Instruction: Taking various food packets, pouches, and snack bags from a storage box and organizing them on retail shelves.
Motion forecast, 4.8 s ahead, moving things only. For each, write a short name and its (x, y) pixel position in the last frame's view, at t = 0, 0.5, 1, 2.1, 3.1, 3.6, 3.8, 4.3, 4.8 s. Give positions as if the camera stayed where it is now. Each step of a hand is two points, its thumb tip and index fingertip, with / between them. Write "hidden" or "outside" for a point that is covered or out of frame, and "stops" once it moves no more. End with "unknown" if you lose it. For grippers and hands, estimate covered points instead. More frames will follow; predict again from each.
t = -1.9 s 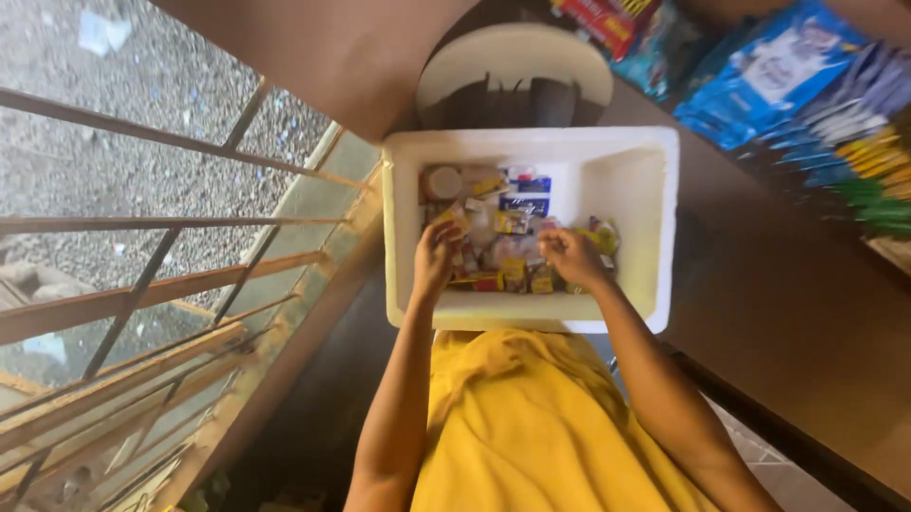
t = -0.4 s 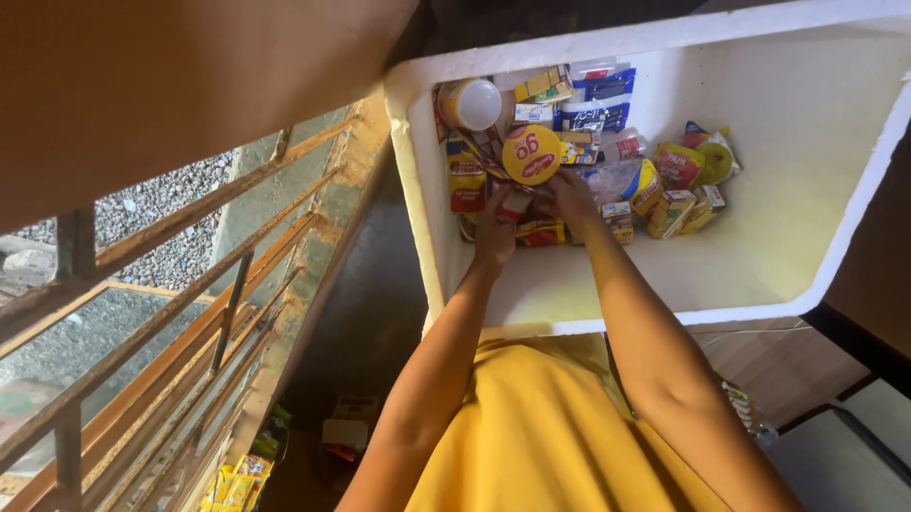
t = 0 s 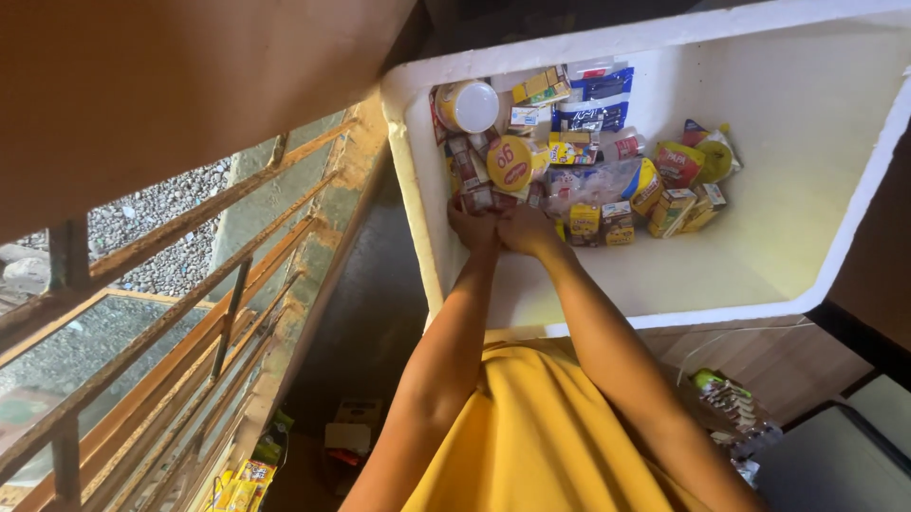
yellow Mang Tomas sauce pouch: (465, 189) (469, 198) (496, 208) hidden hidden hidden hidden hidden hidden
left hand: (494, 204)/(461, 193) (490, 197)/(481, 205) (498, 246)/(483, 226) unknown
right hand: (504, 223)/(507, 223) (504, 212)/(506, 200) (517, 229)/(517, 203) unknown

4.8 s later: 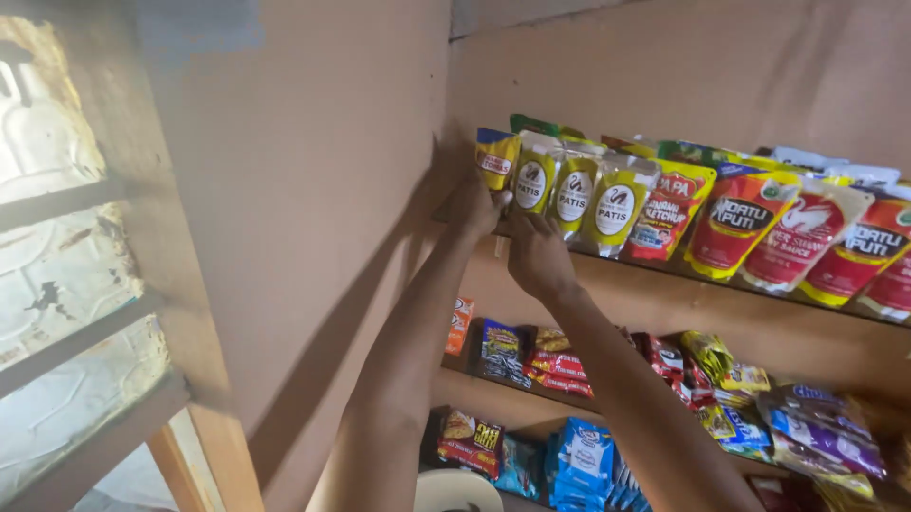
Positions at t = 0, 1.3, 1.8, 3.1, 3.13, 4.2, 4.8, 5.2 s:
yellow Mang Tomas sauce pouch: (495, 158) hidden hidden hidden hidden (625, 137) hidden hidden
Papa banana ketchup pouch: outside outside outside outside outside (614, 227) (651, 82) (662, 86)
left hand: (509, 189)/(477, 165) (514, 468)/(507, 455) outside outside outside (669, 223)/(654, 220) (681, 97)/(666, 95) (691, 83)/(652, 59)
right hand: (517, 235)/(496, 224) outside/(578, 508) outside outside outside (647, 313)/(626, 291) (679, 201)/(713, 161) (670, 208)/(721, 122)

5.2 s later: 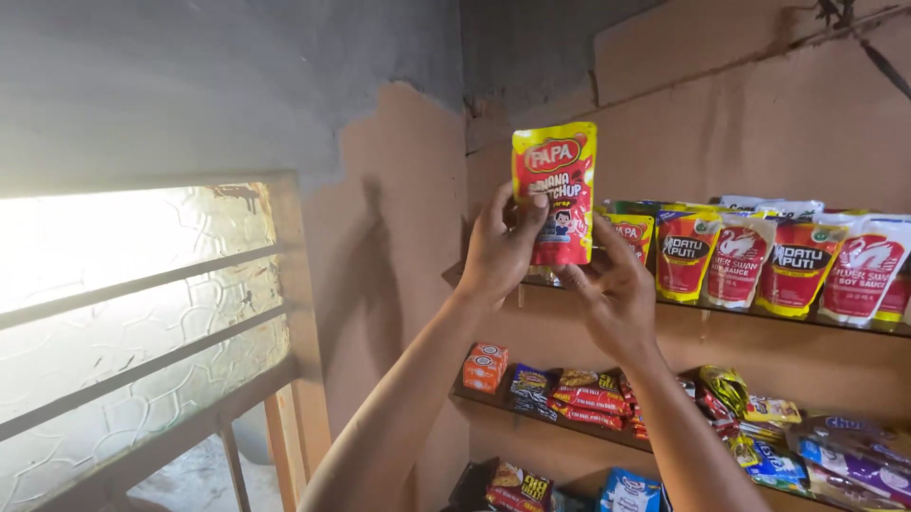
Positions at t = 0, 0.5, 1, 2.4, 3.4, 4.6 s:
Papa banana ketchup pouch: (555, 195) (526, 194) (497, 164) (497, 248) hidden hidden
left hand: (540, 197)/(534, 183) (517, 197)/(529, 190) (496, 202)/(481, 159) (496, 274)/(483, 264) outside outside
right hand: (555, 269)/(582, 214) (544, 248)/(559, 209) (502, 150)/(513, 143) (517, 286)/(509, 273) outside outside

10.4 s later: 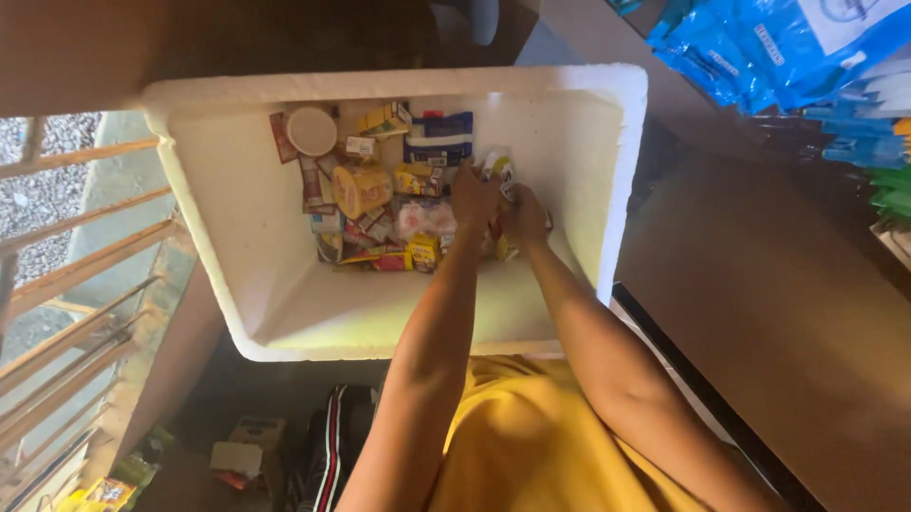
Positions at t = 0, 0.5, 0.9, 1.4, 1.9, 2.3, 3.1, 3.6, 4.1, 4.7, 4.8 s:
clear yellow patis pouch: (500, 175) (492, 186) (601, 190) hidden hidden hidden hidden hidden hidden hidden hidden
left hand: (496, 169)/(476, 155) (484, 186)/(473, 173) (628, 231)/(640, 159) unknown
right hand: (496, 203)/(507, 191) (510, 210)/(514, 184) (610, 296)/(591, 243) unknown

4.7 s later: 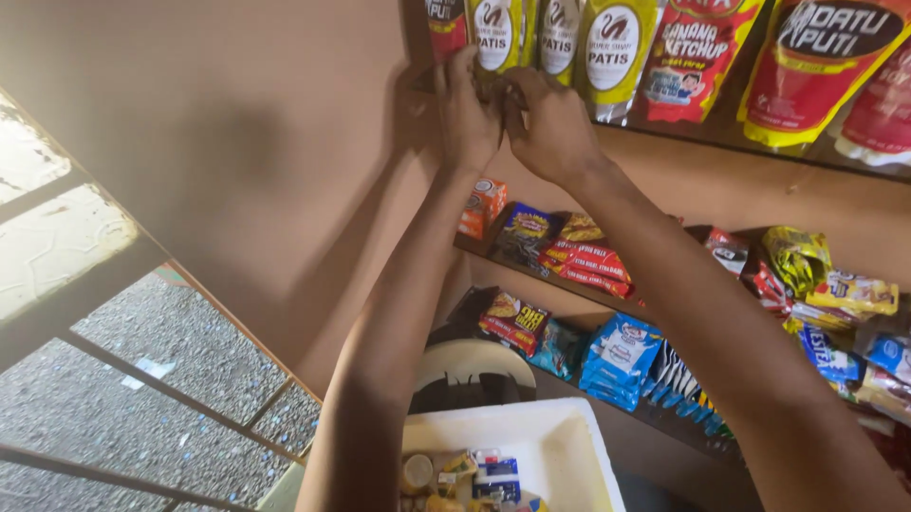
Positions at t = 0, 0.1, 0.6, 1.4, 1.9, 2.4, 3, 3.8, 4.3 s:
yellow Mang Tomas sauce pouch: hidden (545, 507) outside outside outside (559, 386) hidden hidden hidden
left hand: (492, 80)/(474, 44) (489, 92)/(466, 47) (532, 307)/(529, 294) outside (551, 510)/(547, 506) (549, 364)/(546, 358) (724, 122)/(715, 54) (780, 98)/outside (661, 23)/outside
right hand: (513, 103)/(507, 79) (513, 113)/(506, 85) (561, 340)/(557, 329) outside outside (569, 423)/(553, 413) (684, 260)/(673, 214) outside outside

